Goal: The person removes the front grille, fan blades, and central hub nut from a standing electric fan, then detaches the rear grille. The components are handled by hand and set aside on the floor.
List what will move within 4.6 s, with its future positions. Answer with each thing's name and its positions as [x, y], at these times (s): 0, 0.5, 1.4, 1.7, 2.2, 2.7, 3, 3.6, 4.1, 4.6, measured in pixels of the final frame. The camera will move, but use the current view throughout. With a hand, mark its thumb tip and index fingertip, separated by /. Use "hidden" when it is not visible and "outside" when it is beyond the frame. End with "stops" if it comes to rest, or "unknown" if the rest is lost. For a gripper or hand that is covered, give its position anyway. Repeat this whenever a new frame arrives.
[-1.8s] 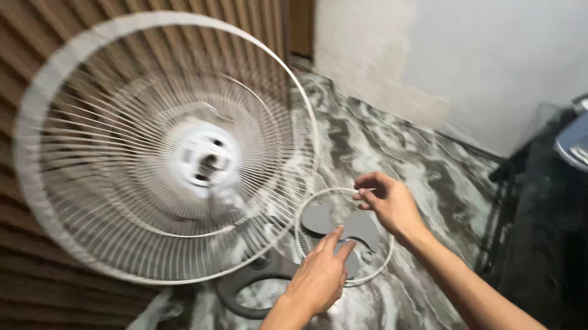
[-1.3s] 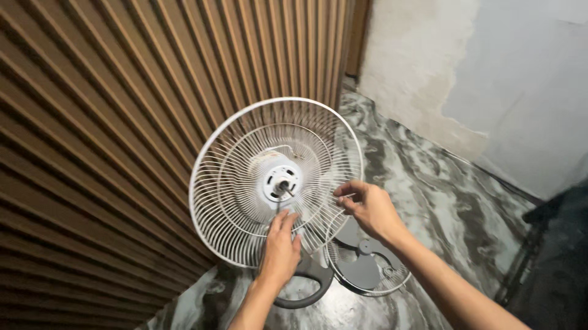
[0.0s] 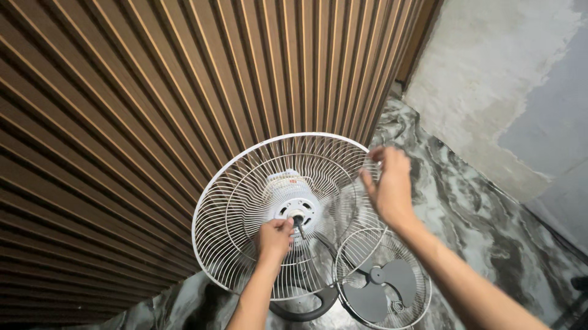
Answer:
white wire rear fan grille: [297, 215] [297, 216] [297, 217] [298, 218] [298, 217] [298, 217] [298, 216] [296, 219] [297, 221] [306, 226]
left hand: [292, 221]/[290, 226] [291, 217]/[300, 229] [295, 216]/[305, 225] [296, 215]/[306, 227] [295, 214]/[304, 231] [287, 221]/[295, 236] [267, 285]/[261, 294] [223, 260]/[230, 252] [221, 265]/[230, 255] [223, 263]/[232, 257]
right hand: [362, 172]/[374, 155] [340, 148]/[351, 132] [354, 153]/[348, 151] [355, 152]/[351, 147] [355, 151]/[350, 146] [356, 151]/[353, 148] [354, 147]/[353, 147] [349, 169]/[361, 139] [383, 175]/[380, 173] [399, 187]/[391, 186]

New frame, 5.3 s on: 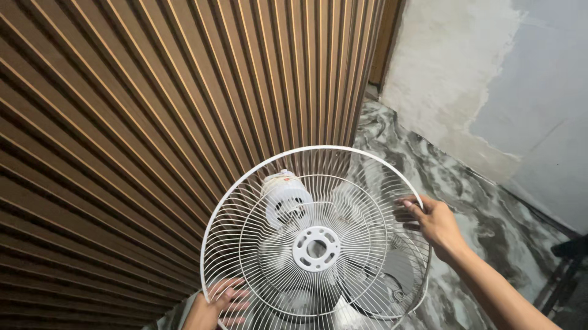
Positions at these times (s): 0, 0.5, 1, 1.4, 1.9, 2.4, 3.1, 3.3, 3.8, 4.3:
white wire rear fan grille: [316, 248] [333, 254] [378, 278] [422, 297] [453, 300] [450, 308] [442, 328] [432, 314] [426, 295] [431, 293]
left hand: [233, 284]/[239, 283] [223, 264]/[238, 253] [283, 251]/[295, 249] [336, 267]/[334, 270] [378, 281]/[373, 286] [359, 290]/[358, 296] outside outside outside [343, 329]/outside
right hand: [406, 204]/[400, 204] [435, 217]/[425, 221] [476, 281]/[500, 270] outside outside outside outside outside outside outside

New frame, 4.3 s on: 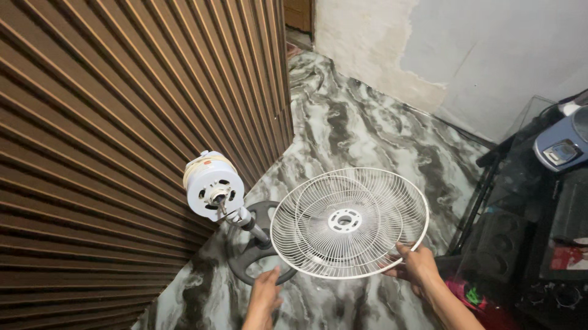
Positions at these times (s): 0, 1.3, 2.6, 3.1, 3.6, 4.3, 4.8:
white wire rear fan grille: [345, 221] [355, 231] [315, 193] [289, 205] [240, 219] [220, 225] [215, 225]
left hand: [276, 269]/[277, 272] [322, 267]/[328, 265] [273, 266]/[263, 241] [234, 312]/[227, 278] outside/[199, 300] outside/[185, 311] outside/[185, 307]
right hand: [399, 244]/[396, 243] [416, 260]/[412, 263] [392, 258]/[383, 262] [391, 287]/[379, 285] [361, 307]/[353, 295] [337, 314]/[332, 296] [332, 312]/[325, 291]

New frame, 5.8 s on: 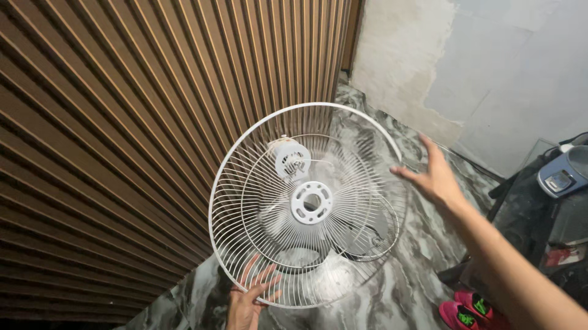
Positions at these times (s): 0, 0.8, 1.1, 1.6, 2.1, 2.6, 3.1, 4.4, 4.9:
white wire rear fan grille: [311, 203] [314, 206] [326, 200] [323, 194] [317, 194] [307, 194] [288, 184] [286, 187] [281, 181]
left hand: [263, 284]/[256, 257] [262, 251]/[261, 245] [235, 197]/[235, 192] [273, 173]/[275, 168] [274, 170]/[273, 172] [230, 182]/[240, 189] [229, 203]/[227, 202] [204, 195]/[221, 198] [201, 185]/[217, 188]
right hand: [392, 172]/[421, 137] [368, 150]/[364, 150] [376, 144]/[370, 146] [370, 130]/[363, 132] [360, 132]/[353, 133] [350, 132]/[344, 131] [328, 129]/[323, 129] [355, 157]/[351, 155] [351, 157]/[347, 158]

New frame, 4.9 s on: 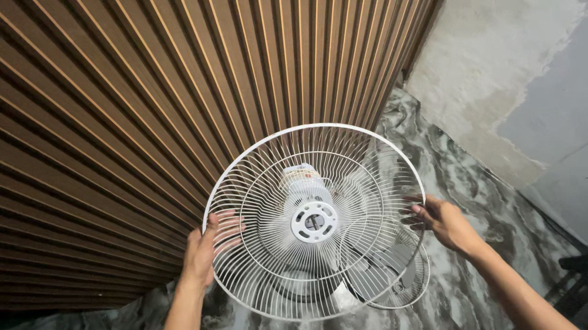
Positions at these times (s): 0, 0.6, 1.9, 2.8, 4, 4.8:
left hand: [212, 214]/[233, 214] [219, 216]/[237, 217] [231, 212]/[241, 214] [228, 210]/[240, 212] [306, 231]/[303, 232] [303, 214]/[299, 220]
right hand: [413, 207]/[406, 203] [418, 222]/[411, 218] [411, 206]/[404, 201] [405, 204]/[400, 199] [400, 201]/[399, 199] [402, 207]/[397, 203]

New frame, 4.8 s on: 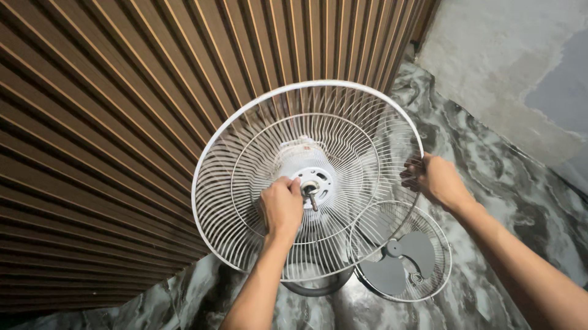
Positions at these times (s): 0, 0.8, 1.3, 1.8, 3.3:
left hand: [297, 180]/[292, 187] [299, 177]/[294, 186] [309, 185]/[302, 186] [310, 184]/[306, 188] [309, 184]/[307, 186]
right hand: [414, 170]/[409, 167] [410, 172]/[410, 171] [406, 177]/[419, 161] [346, 199]/[346, 194] [340, 195]/[336, 183]

